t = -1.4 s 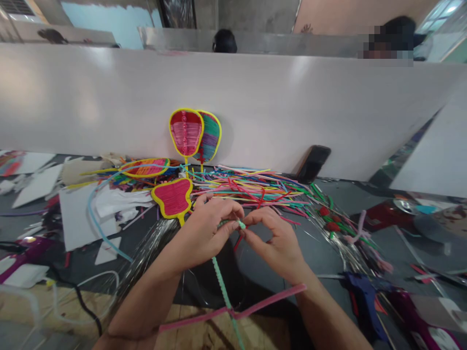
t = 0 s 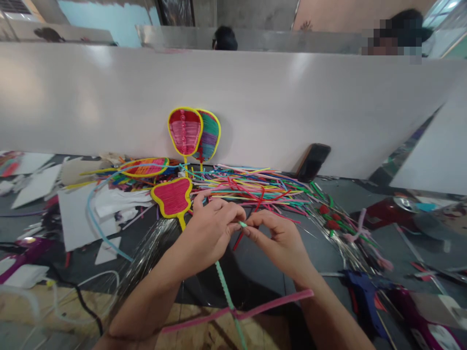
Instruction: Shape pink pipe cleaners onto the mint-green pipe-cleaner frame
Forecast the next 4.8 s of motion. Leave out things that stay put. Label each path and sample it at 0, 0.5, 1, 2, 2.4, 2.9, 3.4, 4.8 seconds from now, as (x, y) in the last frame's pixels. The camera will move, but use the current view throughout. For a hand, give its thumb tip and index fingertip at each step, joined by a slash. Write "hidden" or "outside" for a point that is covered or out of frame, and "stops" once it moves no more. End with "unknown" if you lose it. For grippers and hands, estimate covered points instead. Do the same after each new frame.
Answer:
mint-green pipe-cleaner frame with pink crosspiece: (231, 307) (235, 307) (234, 307) (237, 304) (234, 302) (243, 294) (249, 316) (225, 266)
left hand: (235, 222)/(242, 225) (238, 221)/(246, 218) (242, 227)/(245, 228) (244, 225)/(246, 230) (240, 219)/(244, 216) (224, 209)/(229, 209) (234, 226)/(226, 237) (234, 267)/(233, 261)
right hand: (244, 229)/(245, 231) (247, 229)/(247, 219) (249, 232)/(246, 226) (252, 230)/(245, 231) (257, 217)/(247, 217) (262, 211)/(259, 214) (259, 221)/(246, 209) (267, 241)/(255, 231)

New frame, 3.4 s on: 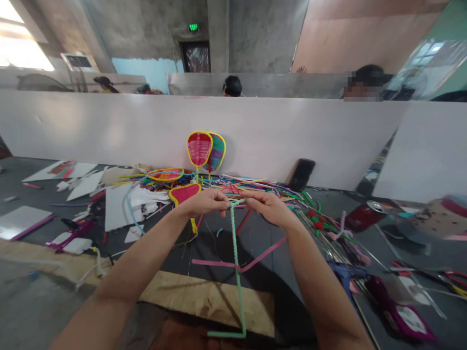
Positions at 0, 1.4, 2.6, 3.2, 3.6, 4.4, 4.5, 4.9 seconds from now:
mint-green pipe-cleaner frame with pink crosspiece: (237, 265) (223, 240) (230, 238) (221, 255) (223, 258) (221, 262) (222, 263) (222, 269)
left hand: (231, 206)/(225, 215) (230, 239)/(230, 239) (233, 243)/(236, 237) (238, 222)/(237, 224) (215, 216)/(217, 215) (229, 223)/(236, 215) (228, 223)/(236, 215) (231, 223)/(240, 215)
right hand: (247, 201)/(240, 196) (255, 222)/(246, 214) (245, 223)/(242, 222) (232, 238)/(230, 235) (234, 241)/(232, 238) (251, 235)/(241, 226) (258, 236)/(248, 231) (240, 243)/(240, 237)

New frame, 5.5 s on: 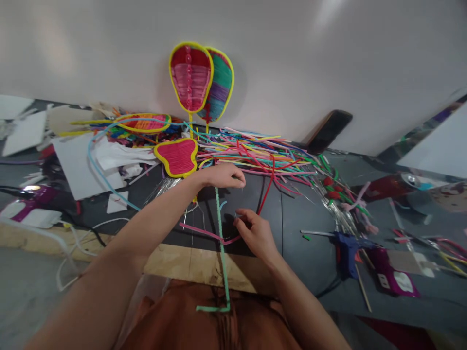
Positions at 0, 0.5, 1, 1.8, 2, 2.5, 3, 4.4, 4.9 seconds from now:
mint-green pipe-cleaner frame with pink crosspiece: (222, 241) (221, 240) (223, 240) (222, 240) (224, 240) (235, 241) (234, 243) (197, 224) (199, 210)
left hand: (242, 186)/(244, 187) (240, 188)/(239, 191) (241, 190)/(242, 193) (240, 189)/(239, 192) (242, 187)/(246, 183) (220, 247)/(219, 253) (234, 256)/(231, 260) (212, 216)/(213, 213) (215, 202)/(219, 194)
right hand: (237, 219)/(234, 212) (236, 218)/(232, 214) (237, 220)/(231, 216) (242, 217)/(236, 220) (240, 224)/(237, 233) (258, 240)/(254, 237) (256, 245)/(255, 247) (229, 200)/(223, 204) (230, 180)/(231, 177)

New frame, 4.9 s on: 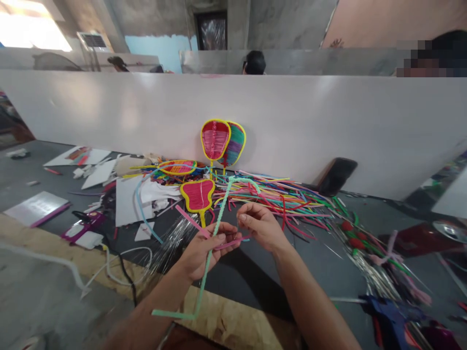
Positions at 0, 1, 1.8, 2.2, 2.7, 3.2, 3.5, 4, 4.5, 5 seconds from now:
mint-green pipe-cleaner frame with pink crosspiece: (212, 241) (211, 237) (215, 238) (219, 238) (217, 236) (212, 233) (207, 227) (212, 233) (219, 239) (217, 237)
left hand: (227, 236)/(230, 228) (226, 228)/(229, 220) (231, 231)/(235, 223) (235, 231)/(238, 222) (232, 229)/(234, 220) (225, 223)/(226, 219) (217, 214)/(219, 213) (224, 221)/(226, 222) (232, 225)/(234, 226) (230, 224)/(232, 225)
right hand: (240, 216)/(241, 214) (258, 204)/(254, 200) (250, 214)/(238, 212) (253, 212)/(240, 212) (252, 212)/(244, 208) (235, 218)/(234, 222) (234, 235)/(231, 238) (250, 211)/(241, 213) (243, 214)/(239, 215) (244, 211)/(238, 215)

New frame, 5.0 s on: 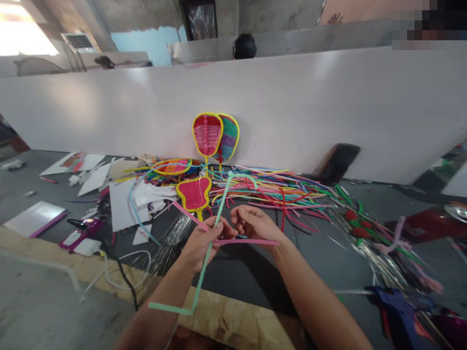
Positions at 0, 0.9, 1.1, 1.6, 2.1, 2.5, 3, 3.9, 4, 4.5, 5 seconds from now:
mint-green pipe-cleaner frame with pink crosspiece: (212, 239) (211, 237) (212, 238) (209, 235) (207, 234) (209, 237) (208, 226) (216, 226) (216, 226) (214, 228) (219, 232)
left hand: (225, 224)/(227, 225) (224, 222)/(226, 226) (225, 222)/(226, 227) (222, 220)/(224, 224) (213, 217)/(218, 220) (220, 226)/(220, 223) (214, 230)/(213, 228) (221, 226)/(219, 232) (222, 226)/(220, 231) (221, 224)/(217, 232) (226, 230)/(224, 236)
right hand: (239, 209)/(233, 214) (232, 216)/(232, 218) (234, 214)/(233, 214) (236, 211)/(231, 211) (236, 226)/(235, 235) (229, 225)/(229, 226) (234, 236)/(228, 227) (223, 228)/(224, 227) (223, 229)/(224, 228) (245, 205)/(240, 208) (242, 211)/(242, 211)

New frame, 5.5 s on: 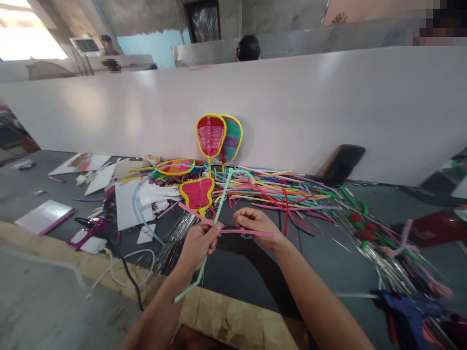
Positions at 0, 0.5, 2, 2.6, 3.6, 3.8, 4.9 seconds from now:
left hand: (223, 223)/(221, 232) (226, 226)/(221, 240) (221, 227)/(219, 234) (226, 233)/(225, 239) (227, 231)/(223, 237) (229, 232)/(225, 239) (225, 226)/(221, 236)
right hand: (237, 217)/(235, 217) (233, 217)/(235, 220) (247, 210)/(240, 204) (245, 218)/(234, 216) (239, 218)/(237, 214) (240, 217)/(238, 213) (232, 222)/(233, 223)

